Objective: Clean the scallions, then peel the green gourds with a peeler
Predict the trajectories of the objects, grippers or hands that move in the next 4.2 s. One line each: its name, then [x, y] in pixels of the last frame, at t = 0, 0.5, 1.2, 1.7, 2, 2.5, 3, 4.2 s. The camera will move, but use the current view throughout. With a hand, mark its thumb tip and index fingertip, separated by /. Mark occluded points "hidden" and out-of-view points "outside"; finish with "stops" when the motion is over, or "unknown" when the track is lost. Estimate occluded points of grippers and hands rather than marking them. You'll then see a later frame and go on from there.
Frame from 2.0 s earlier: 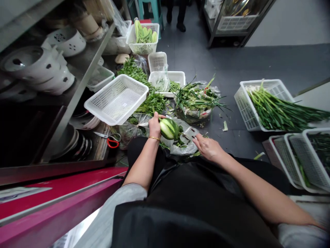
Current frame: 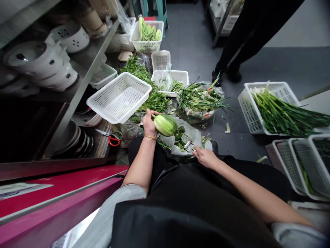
green gourd: [166, 125] [166, 125] [169, 128] [170, 126] [169, 125] [175, 130] [178, 133] [176, 135]
metal vegetable peeler: [189, 147] [189, 142] [169, 123] [169, 128] [186, 131] [191, 126] [184, 122] [181, 130]
left hand: [149, 108]/[159, 114] [151, 109]/[158, 116] [156, 109]/[164, 117] [155, 110]/[163, 117] [156, 109]/[164, 116] [159, 108]/[169, 116] [175, 115]/[180, 122] [174, 114]/[178, 123]
right hand: [193, 149]/[195, 150] [192, 144]/[193, 144] [178, 133]/[181, 131] [178, 138]/[182, 135] [188, 139]/[192, 138] [193, 136]/[190, 134] [188, 131]/[186, 129] [187, 137]/[189, 136]

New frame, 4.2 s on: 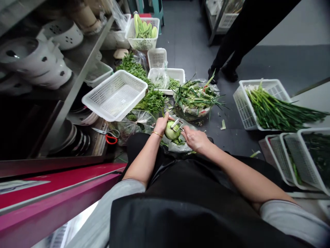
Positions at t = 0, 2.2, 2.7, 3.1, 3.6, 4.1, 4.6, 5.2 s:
green gourd: [172, 131] [171, 125] [169, 123] [173, 128] [170, 125] [175, 129] [172, 129] [175, 130]
metal vegetable peeler: [177, 125] [176, 128] [180, 131] [172, 124] [180, 127] [179, 125] [187, 130] [193, 131]
left hand: [169, 111]/[174, 120] [161, 107]/[171, 114] [157, 105]/[167, 113] [166, 109]/[173, 116] [159, 106]/[169, 114] [169, 114]/[172, 117] [165, 110]/[171, 116] [168, 112]/[175, 117]
right hand: [183, 133]/[184, 131] [188, 139]/[187, 136] [189, 139]/[188, 136] [181, 132]/[183, 130] [187, 134]/[187, 131] [187, 133]/[187, 130] [194, 137]/[193, 135] [199, 140]/[198, 139]

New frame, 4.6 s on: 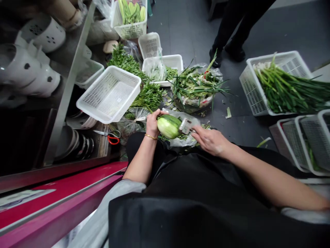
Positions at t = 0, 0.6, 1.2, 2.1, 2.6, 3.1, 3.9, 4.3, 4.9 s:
green gourd: [169, 127] [172, 128] [173, 130] [168, 122] [172, 124] [177, 129] stops
metal vegetable peeler: [186, 126] [193, 127] [194, 128] [197, 127] [188, 121] [180, 116] [183, 131] [179, 124] [174, 123]
left hand: [159, 107]/[167, 113] [162, 109]/[171, 114] [170, 115]/[177, 118] [155, 104]/[166, 112] [157, 103]/[170, 110] [171, 107]/[177, 116] [169, 108]/[174, 117] stops
right hand: [194, 135]/[193, 132] [199, 136]/[199, 135] [200, 134]/[202, 137] [198, 138]/[199, 139] unknown

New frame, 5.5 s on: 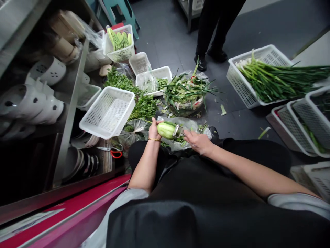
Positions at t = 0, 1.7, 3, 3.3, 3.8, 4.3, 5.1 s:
green gourd: [167, 130] [169, 132] [167, 131] [164, 129] [168, 130] [167, 131] [173, 132]
metal vegetable peeler: [178, 130] [175, 130] [183, 128] [189, 139] [182, 132] [190, 139] [178, 126]
left hand: [152, 116]/[162, 121] [158, 115]/[167, 122] [152, 114]/[163, 121] [149, 116]/[160, 120] [155, 114]/[164, 120] [153, 114]/[163, 120] [164, 116]/[172, 121]
right hand: [186, 139]/[186, 132] [184, 136]/[183, 131] [191, 136]/[188, 131] [194, 143]/[191, 137] [189, 140]/[188, 132] [196, 148]/[195, 141] [182, 132]/[180, 130]

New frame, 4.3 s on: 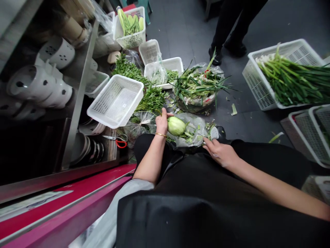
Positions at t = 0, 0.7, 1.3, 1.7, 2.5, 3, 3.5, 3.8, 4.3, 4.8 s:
green gourd: [176, 126] [182, 128] [180, 126] [176, 124] [176, 123] [181, 126] [180, 127] [181, 127] [178, 125] [179, 125]
metal vegetable peeler: [200, 137] [189, 122] [200, 131] [204, 142] [184, 128] [203, 127] [198, 140] [201, 126] [205, 131] [206, 140]
left hand: [164, 107]/[173, 115] [175, 110]/[182, 117] [167, 107]/[178, 114] [163, 107]/[174, 113] [164, 112]/[175, 114] [169, 109]/[179, 114] [171, 109]/[180, 116] [169, 108]/[179, 116] [166, 108]/[177, 115] [165, 108]/[176, 115]
right hand: [205, 147]/[204, 139] [192, 129]/[190, 127] [204, 138]/[203, 136] [207, 144]/[206, 142] [197, 135]/[195, 128] [205, 133]/[204, 130] [205, 144]/[204, 142] [205, 135]/[204, 132] [207, 136]/[204, 133] [210, 142]/[209, 140]

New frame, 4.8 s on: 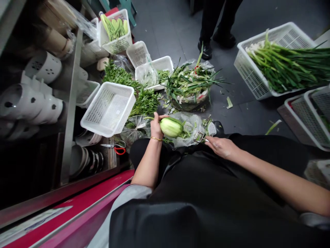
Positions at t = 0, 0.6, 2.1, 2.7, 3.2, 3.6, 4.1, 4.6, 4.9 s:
metal vegetable peeler: [201, 138] [199, 131] [192, 125] [195, 141] [188, 130] [182, 128] [182, 128] [199, 133] [172, 123]
left hand: [155, 111]/[167, 117] [153, 112]/[165, 117] [162, 112]/[173, 113] [157, 112]/[169, 118] [154, 113]/[166, 117] [153, 114]/[165, 117] [152, 113]/[164, 117] [151, 112]/[165, 117] [161, 114]/[172, 119]
right hand: [205, 141]/[204, 138] [204, 137]/[202, 132] [185, 129]/[186, 121] [198, 144]/[201, 144] [193, 139]/[195, 138] [193, 136]/[195, 135] [193, 135]/[194, 134] [202, 134]/[205, 136] [182, 131]/[184, 130]

